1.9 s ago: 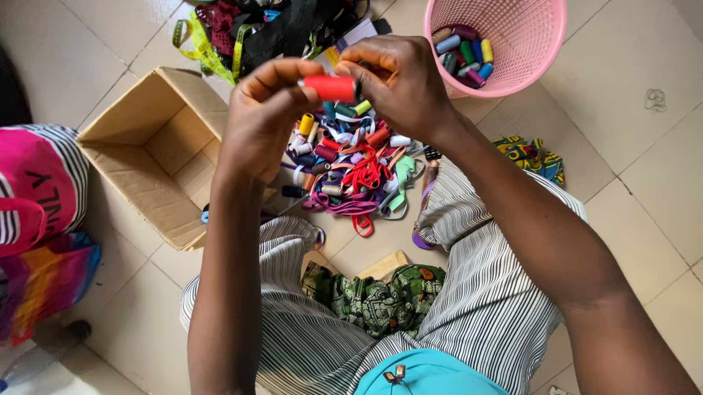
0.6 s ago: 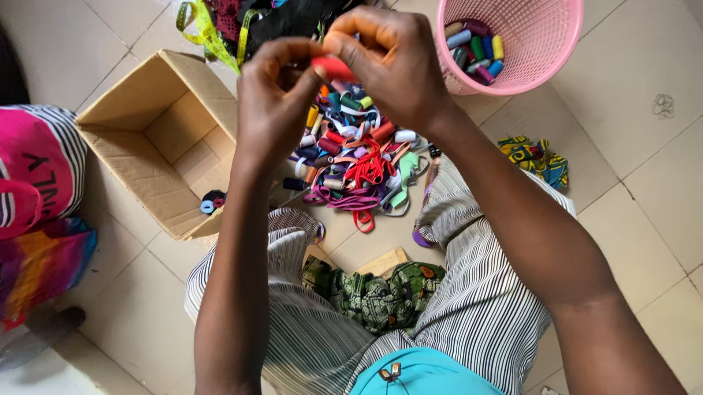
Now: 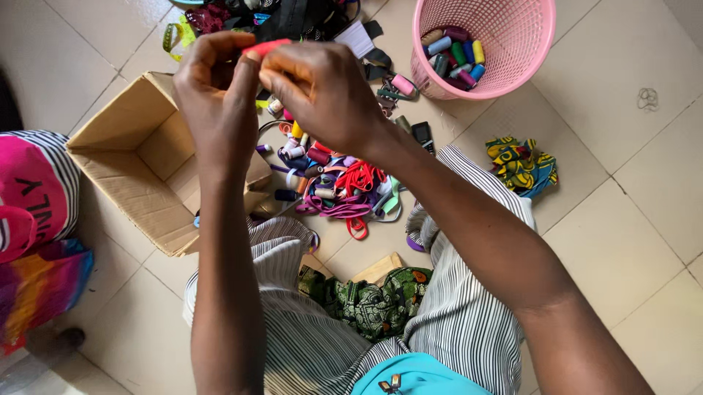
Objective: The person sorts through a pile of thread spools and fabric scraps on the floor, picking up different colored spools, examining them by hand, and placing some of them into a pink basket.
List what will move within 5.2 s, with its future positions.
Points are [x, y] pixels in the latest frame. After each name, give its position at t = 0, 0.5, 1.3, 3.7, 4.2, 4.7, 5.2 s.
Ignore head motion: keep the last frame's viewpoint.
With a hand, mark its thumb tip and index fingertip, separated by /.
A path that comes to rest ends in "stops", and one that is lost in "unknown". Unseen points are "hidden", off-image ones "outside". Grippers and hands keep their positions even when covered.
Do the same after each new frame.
red thread spool with black core: [267, 49] [269, 41] [278, 40] hidden hidden [311, 92] [311, 86]
left hand: [250, 51]/[248, 41] [237, 56]/[245, 39] [259, 47]/[257, 40] [281, 57]/[278, 75] unknown
right hand: [269, 76]/[274, 72] [281, 68]/[280, 69] [290, 62]/[289, 54] unknown

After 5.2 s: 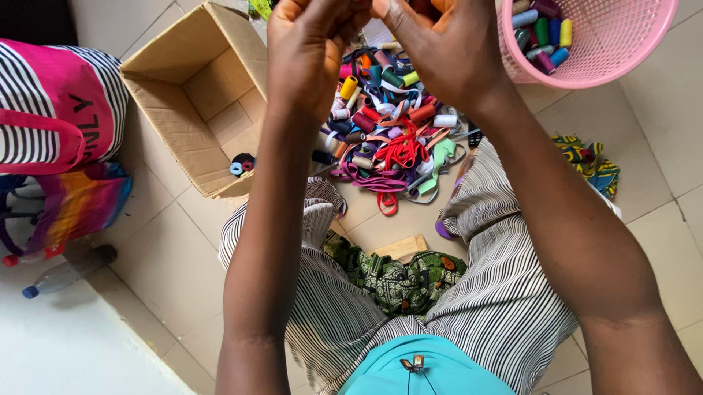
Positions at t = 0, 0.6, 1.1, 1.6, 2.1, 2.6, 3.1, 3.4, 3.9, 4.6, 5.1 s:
red thread spool with black core: [394, 33] [398, 21] [408, 14] [417, 37] [402, 13] [464, 24] hidden hidden hidden hidden [557, 7]
purple thread spool: hidden hidden hidden hidden hidden hidden hidden hidden hidden [425, 84] [440, 50]
left hand: outside [381, 19]/outside outside/[390, 1] [401, 43]/[404, 7] [366, 10]/[366, 4] [399, 45]/[384, 10] [357, 22]/[349, 17] [349, 39]/[342, 35] [324, 103]/[310, 86] [371, 79]/[369, 65] [416, 62]/[419, 61]
right hand: [383, 6]/[392, 14] outside outside [420, 2]/[413, 9] outside [471, 10]/[470, 1] outside [489, 17]/[490, 13] [327, 119]/[328, 110] [433, 88]/[433, 78] [480, 16]/[446, 38]

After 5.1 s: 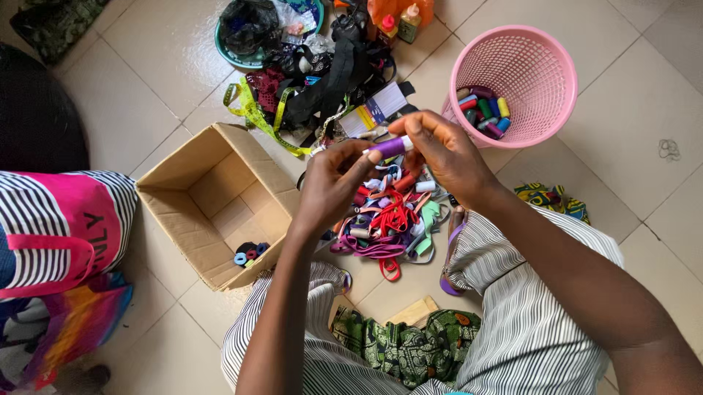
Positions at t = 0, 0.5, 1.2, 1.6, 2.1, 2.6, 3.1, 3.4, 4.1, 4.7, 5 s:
purple thread spool: [389, 147] [378, 154] [382, 171] [382, 165] [372, 125] [380, 134] [381, 142] [389, 139] [392, 138] [502, 105] [485, 112]
left hand: [373, 156]/[375, 154] [371, 150]/[366, 151] [377, 162]/[368, 163] [378, 168]/[368, 155] [364, 140]/[354, 125] [371, 145]/[365, 137] [354, 131]/[361, 155] [355, 131]/[360, 168] [352, 131]/[363, 174] [351, 193]/[337, 193] [344, 193]/[333, 191]
right hand: [411, 124]/[392, 138] [388, 152]/[386, 147] [388, 154]/[388, 156] [387, 149]/[393, 148] [378, 154]/[380, 139] [387, 137]/[379, 128] [374, 155]/[372, 133] [376, 156]/[370, 136] [384, 151]/[376, 134] [513, 94]/[538, 57] [423, 146]/[422, 138]

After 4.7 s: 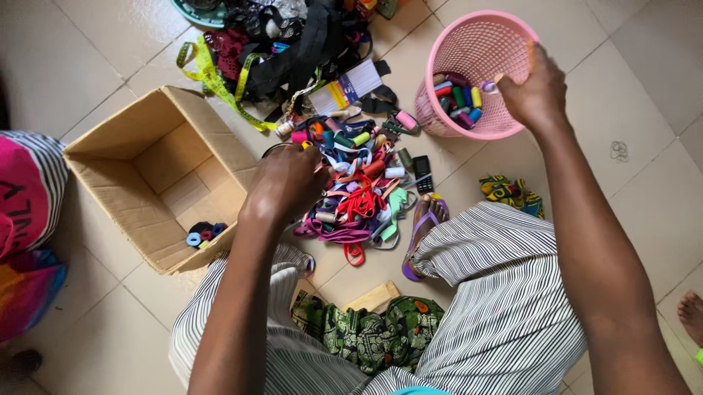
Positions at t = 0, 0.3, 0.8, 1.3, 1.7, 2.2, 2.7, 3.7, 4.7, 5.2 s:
purple thread spool: [489, 87] [472, 93] stops
thin beige thread spool: [347, 112] [347, 112] [347, 112] [351, 105] [376, 134] [368, 144] [361, 156] [470, 82] stops
white labelled thread spool: [285, 128] [285, 128] [285, 128] [285, 128] [285, 128] [285, 128] [285, 128] hidden hidden [424, 135]
left hand: [329, 171]/[313, 170] [321, 171]/[309, 168] [277, 165]/[261, 158] [278, 171]/[259, 169] [314, 160]/[315, 152] [355, 148]/[355, 138] [355, 145]/[353, 144] [302, 150]/[286, 144] [291, 169]/[273, 167] [358, 157]/[356, 140]
right hand: [502, 75]/[533, 36] [407, 124]/[406, 116] [354, 130]/[354, 124] [354, 121]/[350, 117] [391, 135]/[380, 132] [381, 142]/[366, 138] [376, 152]/[368, 139] [384, 145]/[383, 139] [331, 159]/[325, 152] [422, 154]/[417, 126]

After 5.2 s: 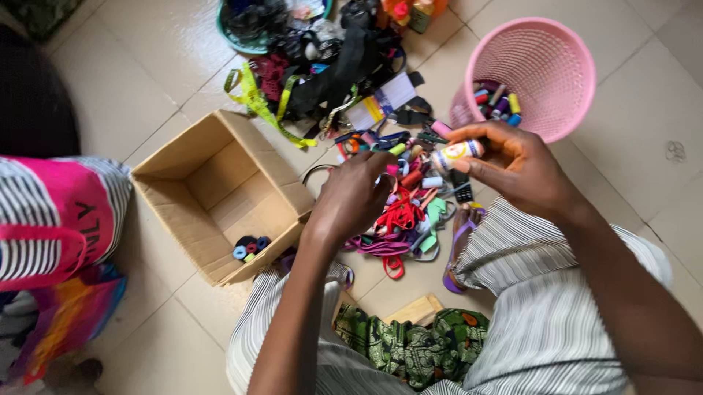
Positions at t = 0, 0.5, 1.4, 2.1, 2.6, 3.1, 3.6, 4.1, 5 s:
white labelled thread spool: [458, 154] [417, 150] [505, 107] [485, 90] stops
left hand: [393, 176]/[391, 160] [399, 164]/[410, 145] [375, 182]/[366, 163] [363, 191]/[349, 179] [364, 194]/[352, 179] [357, 190]/[348, 177] [414, 157]/[429, 179] [171, 125]/[203, 145] [321, 133]/[327, 147]
right hand: [456, 172]/[449, 145] [434, 152]/[417, 138] [504, 113]/[506, 96] [418, 204]/[408, 197] [369, 189]/[369, 177] [381, 184]/[381, 184] [456, 168]/[443, 170] [550, 49]/[555, 57] [513, 81]/[519, 82]

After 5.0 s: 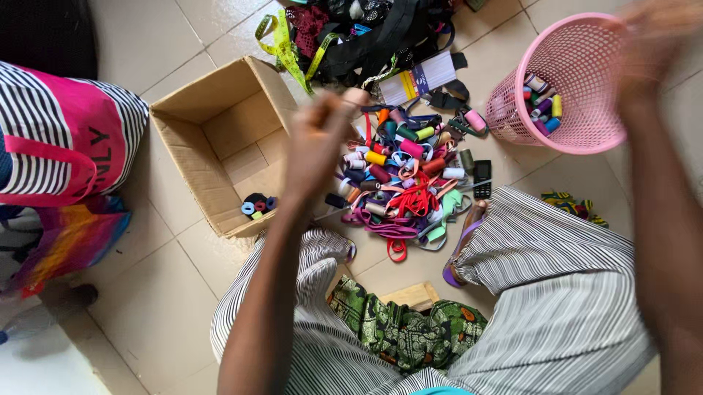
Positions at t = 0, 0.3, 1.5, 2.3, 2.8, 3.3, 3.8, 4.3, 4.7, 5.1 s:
red thread spool with white core: hidden hidden [506, 201] [397, 120] [441, 103] [467, 109] [480, 174] [460, 152] [480, 152] [477, 177]
left hand: [363, 101]/[365, 118] [302, 66]/[318, 110] [388, 155]/[381, 138] [353, 113]/[365, 107] [391, 92]/[398, 85] [429, 104]/[415, 80] [433, 129]/[428, 133] [419, 114]/[426, 122] [445, 117]/[431, 116] [442, 130]/[432, 139]
right hand: [577, 77]/[583, 79] [385, 126]/[393, 125] [463, 174]/[474, 144] [658, 85]/[670, 77] [453, 145]/[461, 94] [457, 139]/[443, 134] [468, 130]/[454, 136] [445, 140]/[432, 132] [451, 146]/[439, 142] [464, 128]/[449, 134]

